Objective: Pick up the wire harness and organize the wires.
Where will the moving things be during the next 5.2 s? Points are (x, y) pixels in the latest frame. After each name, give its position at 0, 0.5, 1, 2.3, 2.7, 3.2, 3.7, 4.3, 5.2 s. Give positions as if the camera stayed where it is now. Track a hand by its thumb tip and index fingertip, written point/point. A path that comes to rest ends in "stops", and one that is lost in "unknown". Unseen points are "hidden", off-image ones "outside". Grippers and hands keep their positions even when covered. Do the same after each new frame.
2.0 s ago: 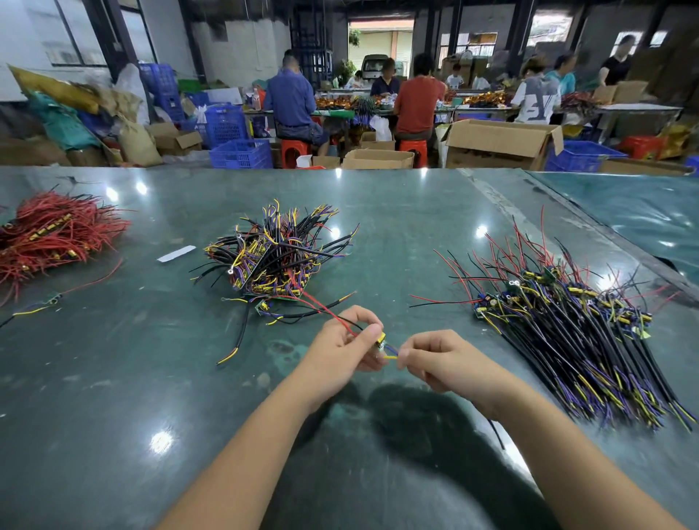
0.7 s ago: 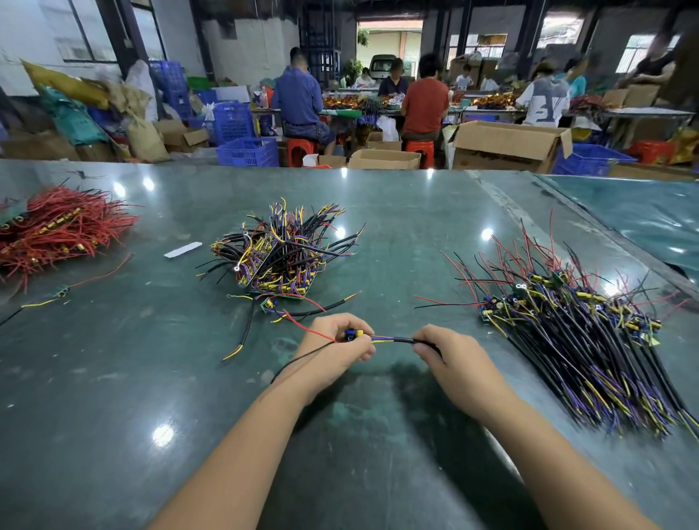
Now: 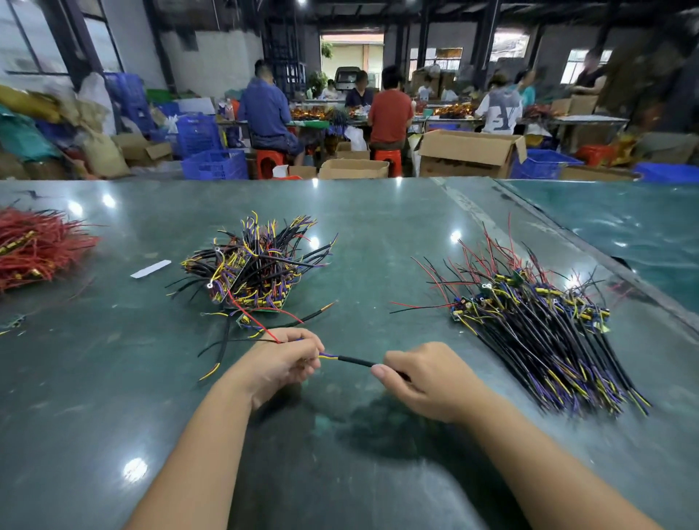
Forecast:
wire harness with small circuit board: (325, 355) (330, 350) (348, 350) (563, 301) hidden hidden hidden hidden hidden
wire harness with small circuit board: (268, 326) (268, 326) (268, 326) (268, 326) (266, 326) (312, 327) (386, 336) (394, 351) (394, 351)
left hand: (319, 354)/(322, 353) (320, 350)/(326, 347) (340, 336)/(355, 344) (281, 296)/(314, 306) (252, 320)/(262, 301) (288, 321)/(297, 314) (347, 328)/(359, 323) (358, 338)/(370, 334) (380, 351)/(388, 342)
right hand: (373, 368)/(400, 380) (399, 339)/(409, 375) (374, 354)/(365, 338) (565, 299)/(569, 296) (446, 323)/(440, 307) (404, 341)/(389, 336) (390, 335)/(387, 328) (385, 342)/(390, 343) (381, 344)/(364, 345)

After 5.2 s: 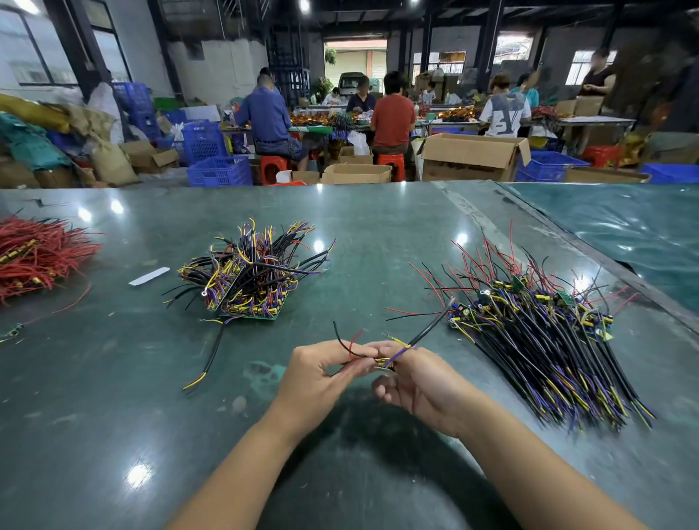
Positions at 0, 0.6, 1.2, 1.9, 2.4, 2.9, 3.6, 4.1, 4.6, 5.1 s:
wire harness with small circuit board: (384, 361) (374, 357) (363, 358) (372, 353) (370, 361) (359, 384) (363, 366) (365, 358) (357, 333) (359, 334)
left hand: (372, 360)/(379, 350) (355, 343)/(360, 338) (307, 310)/(321, 316) (270, 301)/(299, 306) (332, 325)/(344, 333) (292, 312)/(315, 329) (342, 333)/(357, 340) (359, 362)/(359, 357) (348, 336)/(348, 325) (346, 333)/(349, 324)
right hand: (373, 352)/(356, 353) (372, 348)/(365, 352) (360, 359)/(358, 352) (372, 352)/(371, 348) (367, 359)/(365, 358) (357, 384)/(356, 383) (361, 361)/(358, 362) (370, 354)/(357, 356) (381, 342)/(378, 345) (382, 348)/(382, 340)

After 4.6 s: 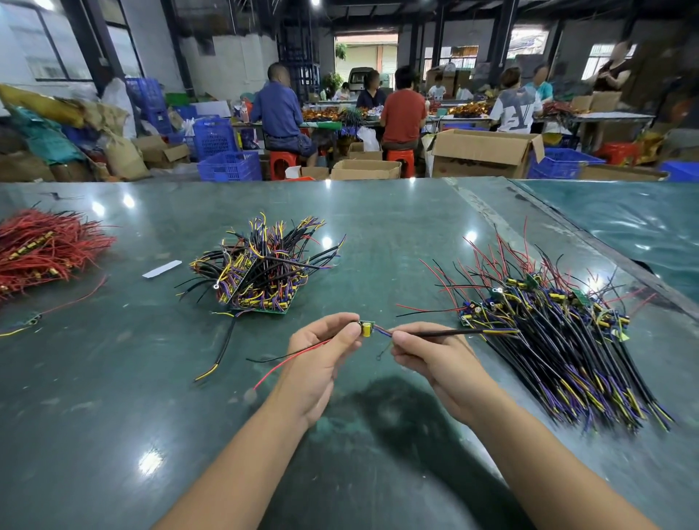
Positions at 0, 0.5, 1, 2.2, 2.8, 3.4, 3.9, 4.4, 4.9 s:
wire harness with small circuit board: (369, 329) (371, 330) (366, 329) (375, 345) (367, 345) (371, 335) (360, 334) (357, 332) (377, 335)
left hand: (360, 331)/(360, 320) (357, 329)/(361, 319) (354, 329)/(364, 320) (368, 342)/(365, 344) (367, 339)/(372, 329) (365, 332)/(366, 330) (359, 336)/(352, 333) (354, 330)/(349, 331) (385, 336)/(377, 337)
right hand: (392, 338)/(390, 341) (394, 344)/(394, 336) (396, 334)/(393, 326) (389, 354)/(391, 339) (385, 358)/(384, 340) (387, 344)/(387, 333) (408, 324)/(404, 319) (455, 308)/(424, 312) (460, 305)/(447, 317)

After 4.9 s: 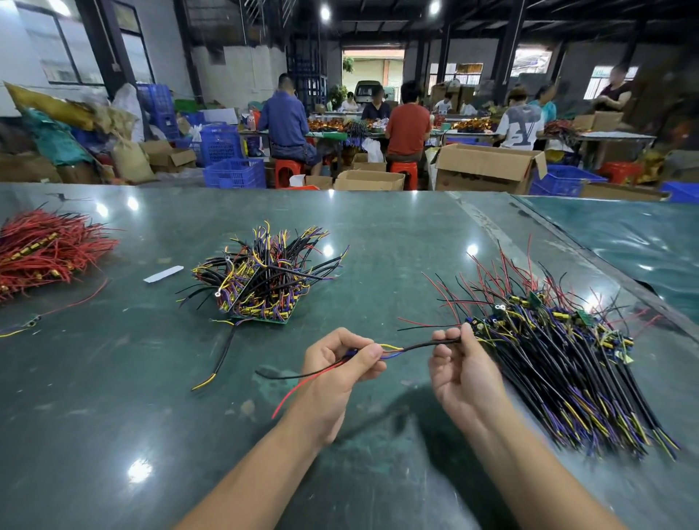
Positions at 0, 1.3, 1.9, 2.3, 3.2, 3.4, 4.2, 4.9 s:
wire harness with small circuit board: (377, 350) (383, 340) (381, 340) (376, 349) (384, 344) (384, 347) (385, 339) (385, 336)
left hand: (386, 351)/(378, 353) (333, 325)/(355, 356) (345, 335)/(362, 341) (343, 327)/(347, 346) (303, 312)/(314, 314) (301, 308)/(312, 314) (287, 313)/(293, 320) (285, 321)/(291, 324)
right hand: (461, 322)/(448, 334) (404, 343)/(405, 344) (400, 346)/(399, 344) (394, 349)/(394, 348) (403, 349)/(403, 350) (405, 350)/(406, 352) (409, 343)/(411, 343) (412, 340)/(415, 341)

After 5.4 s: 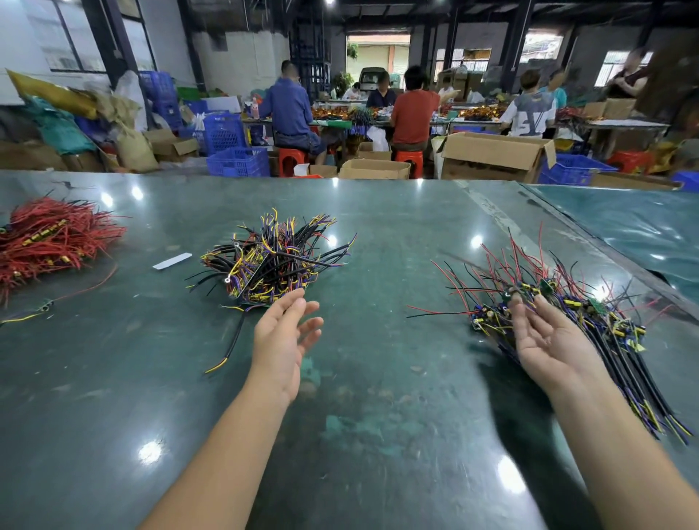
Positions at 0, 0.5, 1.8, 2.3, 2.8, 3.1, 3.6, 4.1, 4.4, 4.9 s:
green circuit board panel with wires: (266, 258) (266, 258) (271, 254) (274, 252) (278, 229) (345, 273) (380, 325) (384, 338) (381, 346) (379, 357)
left hand: (301, 302)/(304, 292) (254, 321)/(229, 301) (259, 272)/(252, 277) (237, 278)/(251, 277) (281, 248)/(278, 244) (325, 309)/(313, 285) (353, 346)/(355, 317) (357, 371)/(362, 326) (355, 373)/(372, 332) (333, 311)/(355, 335)
right hand: (530, 297)/(518, 296) (443, 334)/(432, 330) (441, 337)/(425, 332) (440, 339)/(425, 334) (442, 337)/(427, 329) (465, 318)/(461, 306) (404, 364)/(404, 368) (413, 329)/(397, 330) (407, 342)/(402, 343) (396, 367)/(386, 356)

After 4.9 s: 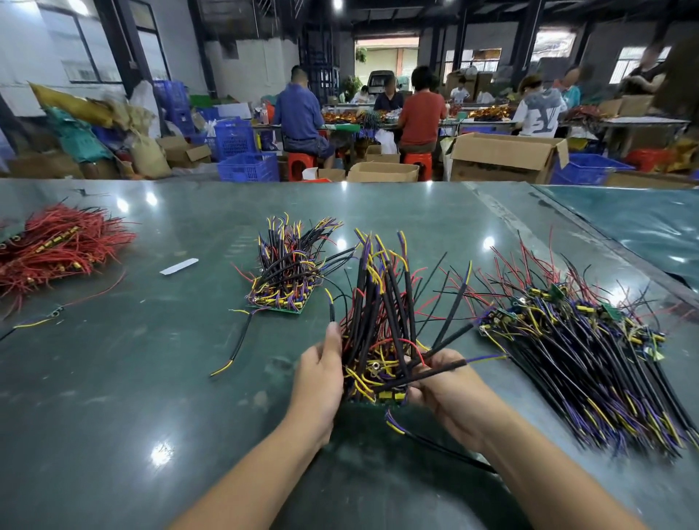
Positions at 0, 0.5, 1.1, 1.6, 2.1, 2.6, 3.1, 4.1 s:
green circuit board panel with wires: (378, 366) (380, 363) (409, 344) (400, 351) (384, 353) (351, 323) (375, 345) (378, 347)
half circuit board panel with wires: hidden hidden (285, 267) (245, 310) stops
left hand: (334, 318)/(357, 342) (334, 327)/(357, 339) (257, 256)/(285, 256) (331, 327)/(347, 327) (367, 339)/(369, 336) (350, 336)/(351, 331) (384, 360)/(390, 344) (375, 354)/(386, 343)
right hand: (398, 375)/(388, 364) (398, 362)/(394, 359) (417, 351)/(408, 351) (409, 354)/(405, 351) (412, 341)/(401, 333) (425, 332)/(442, 327) (391, 352)/(387, 344) (401, 346)/(386, 347)

